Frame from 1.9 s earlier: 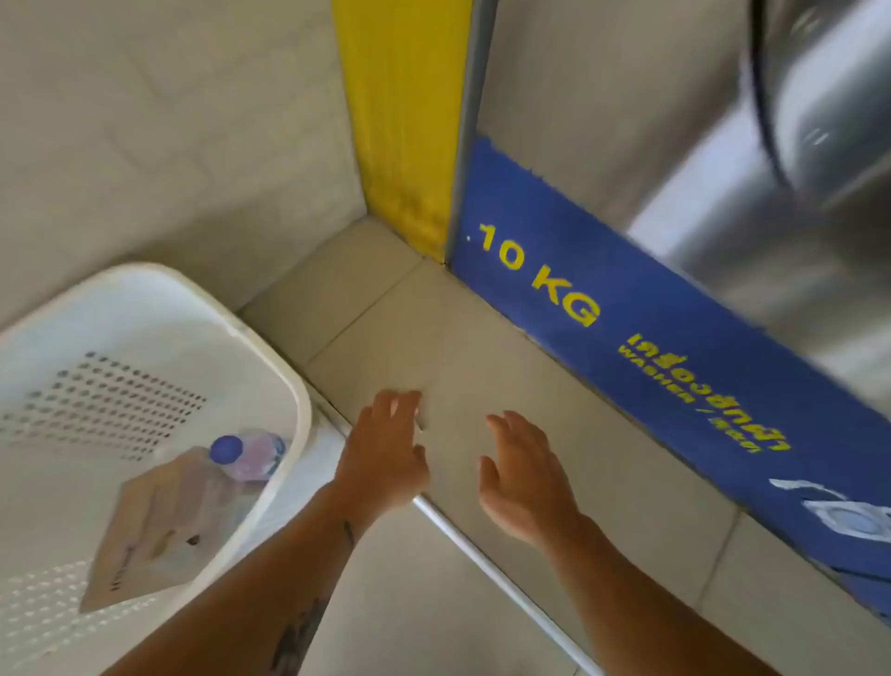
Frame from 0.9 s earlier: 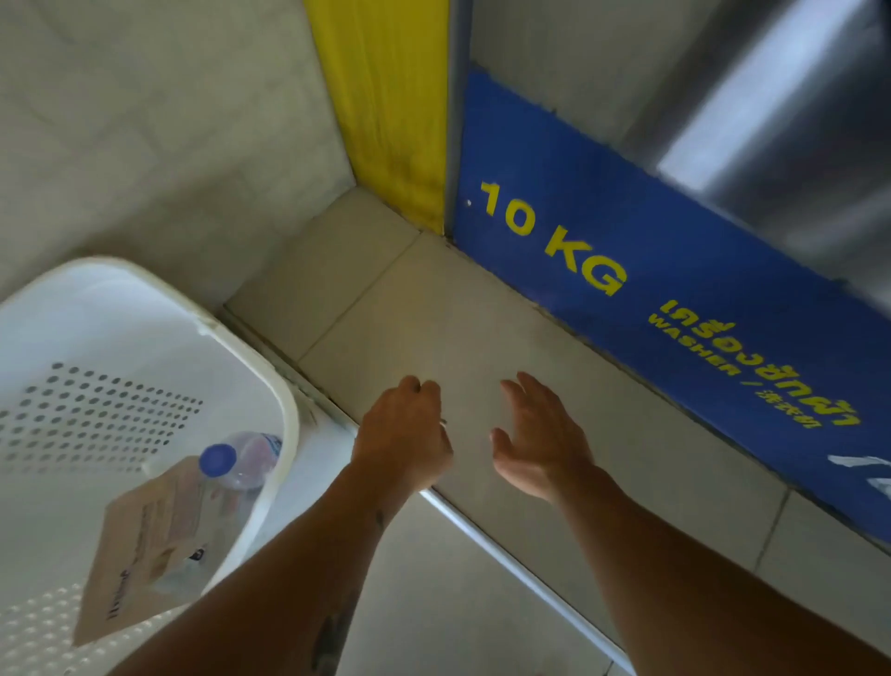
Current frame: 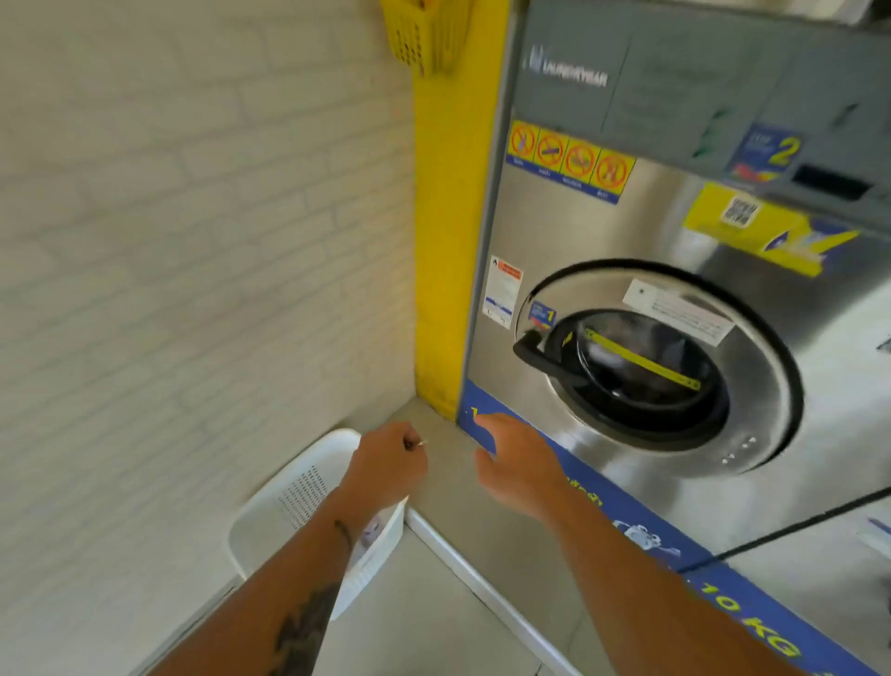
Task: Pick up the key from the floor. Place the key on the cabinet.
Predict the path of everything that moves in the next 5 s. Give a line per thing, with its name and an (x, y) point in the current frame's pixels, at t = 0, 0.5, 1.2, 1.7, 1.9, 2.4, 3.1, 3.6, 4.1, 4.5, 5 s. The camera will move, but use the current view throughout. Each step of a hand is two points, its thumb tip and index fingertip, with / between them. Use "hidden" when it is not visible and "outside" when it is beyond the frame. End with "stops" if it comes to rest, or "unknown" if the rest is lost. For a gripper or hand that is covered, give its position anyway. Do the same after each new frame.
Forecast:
small metal keys on a ring: (418, 445) outside hidden hidden hidden hidden hidden hidden hidden hidden hidden
left hand: (411, 447)/(421, 458) outside/(231, 669) unknown
right hand: (479, 448)/(478, 417) (342, 581)/(325, 524) unknown

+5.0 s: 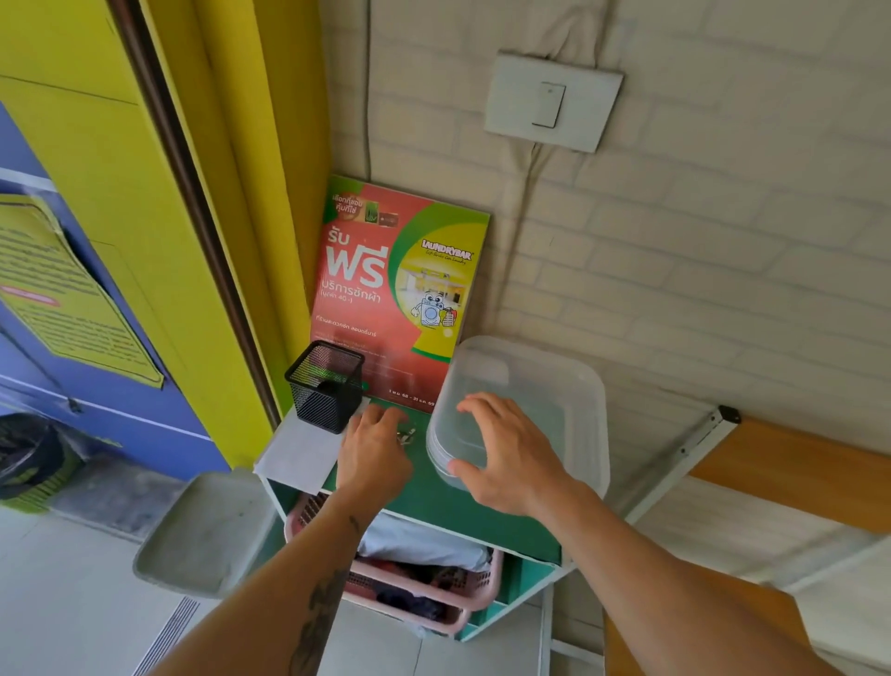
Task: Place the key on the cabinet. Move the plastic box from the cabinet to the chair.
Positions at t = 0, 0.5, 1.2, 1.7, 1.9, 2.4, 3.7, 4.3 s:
small metal keys on a ring: (404, 436) hidden hidden hidden hidden hidden (390, 453) (390, 453)
clear plastic box lid: (521, 414) (521, 414) (521, 414) (521, 414) (521, 414) (521, 414) (525, 414) (656, 436)
left hand: (392, 445)/(405, 422) (417, 454)/(427, 436) (434, 453)/(432, 442) (437, 454)/(430, 443) (435, 453)/(429, 443) (430, 454)/(430, 442) (485, 408)/(459, 359) (619, 435)/(591, 366)
right hand: (452, 460)/(462, 407) (453, 470)/(470, 403) (453, 475)/(474, 430) (452, 478)/(473, 437) (456, 462)/(478, 428) (458, 458)/(472, 416) (562, 413)/(590, 382) (709, 454)/(740, 421)

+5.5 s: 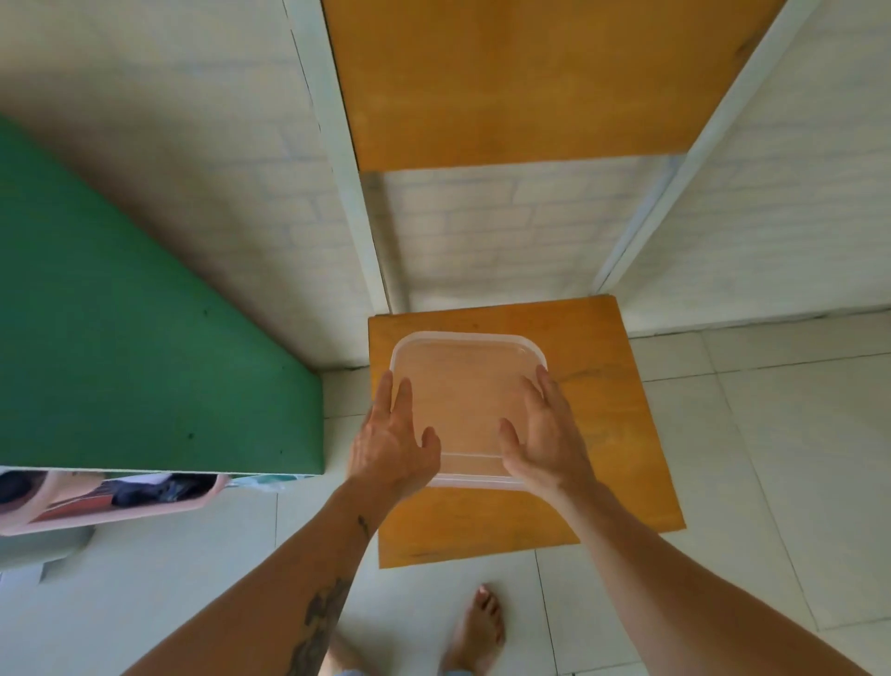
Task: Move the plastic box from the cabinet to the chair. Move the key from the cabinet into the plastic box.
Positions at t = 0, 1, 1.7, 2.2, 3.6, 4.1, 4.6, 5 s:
left hand: (434, 423)/(406, 374) (201, 397)/(259, 353) unknown
right hand: (500, 415)/(525, 372) (384, 359)/(400, 294) unknown

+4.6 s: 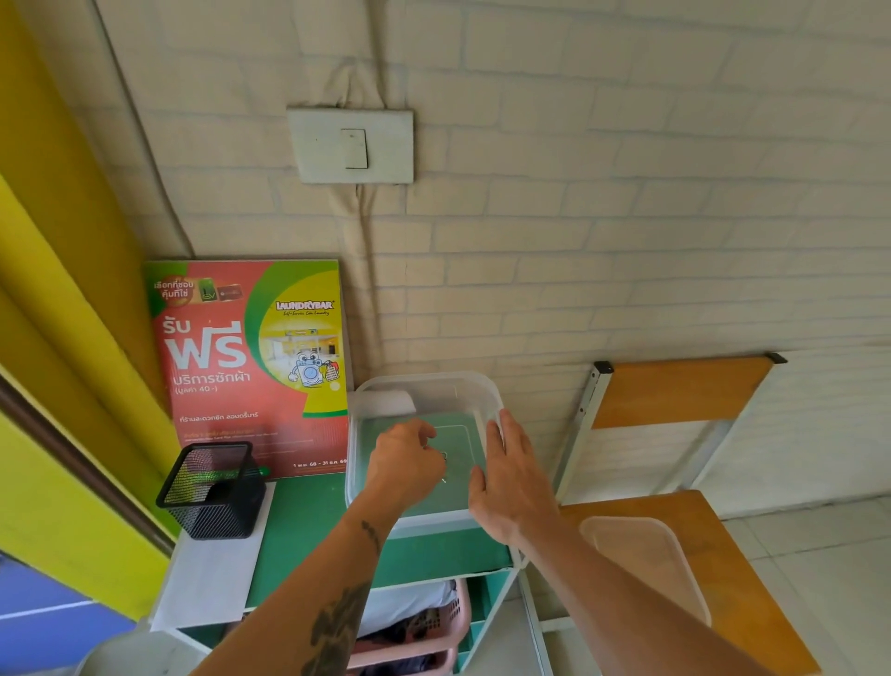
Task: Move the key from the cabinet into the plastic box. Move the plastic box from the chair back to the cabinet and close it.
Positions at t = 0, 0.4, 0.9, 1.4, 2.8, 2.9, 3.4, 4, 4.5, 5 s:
clear plastic box lid: (642, 571) (642, 571) (642, 571) (642, 571) (735, 488) (735, 471) (577, 423) (440, 434) (431, 440) (432, 445)
left hand: (425, 451)/(432, 429) (450, 428)/(467, 421) (648, 521)/(660, 511) (638, 587)/(628, 563) (707, 509)/(682, 463) (697, 490)/(671, 443) (536, 437)/(507, 386) (396, 448)/(380, 409) (389, 456)/(370, 417) (390, 462)/(370, 423)
right hand: (472, 460)/(493, 413) (512, 445)/(524, 401) (705, 533)/(692, 499) (698, 586)/(689, 562) (790, 503)/(779, 474) (783, 481)/(776, 449) (622, 431)/(629, 397) (485, 446)/(496, 428) (472, 450)/(486, 424) (471, 453)/(487, 416)

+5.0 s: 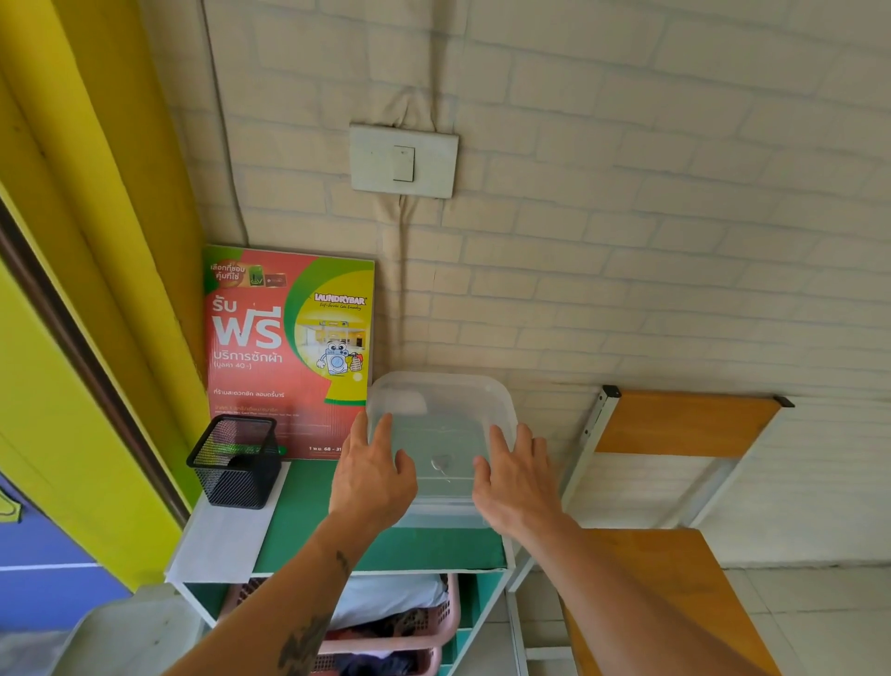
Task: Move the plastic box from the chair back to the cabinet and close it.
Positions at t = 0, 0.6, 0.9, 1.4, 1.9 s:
left hand: (401, 452)/(385, 414) (418, 438)/(408, 396) (429, 433)/(414, 392) stops
right hand: (478, 452)/(495, 420) (481, 439)/(497, 403) (468, 434)/(491, 393) (465, 439)/(491, 396) (496, 428)/(520, 390)

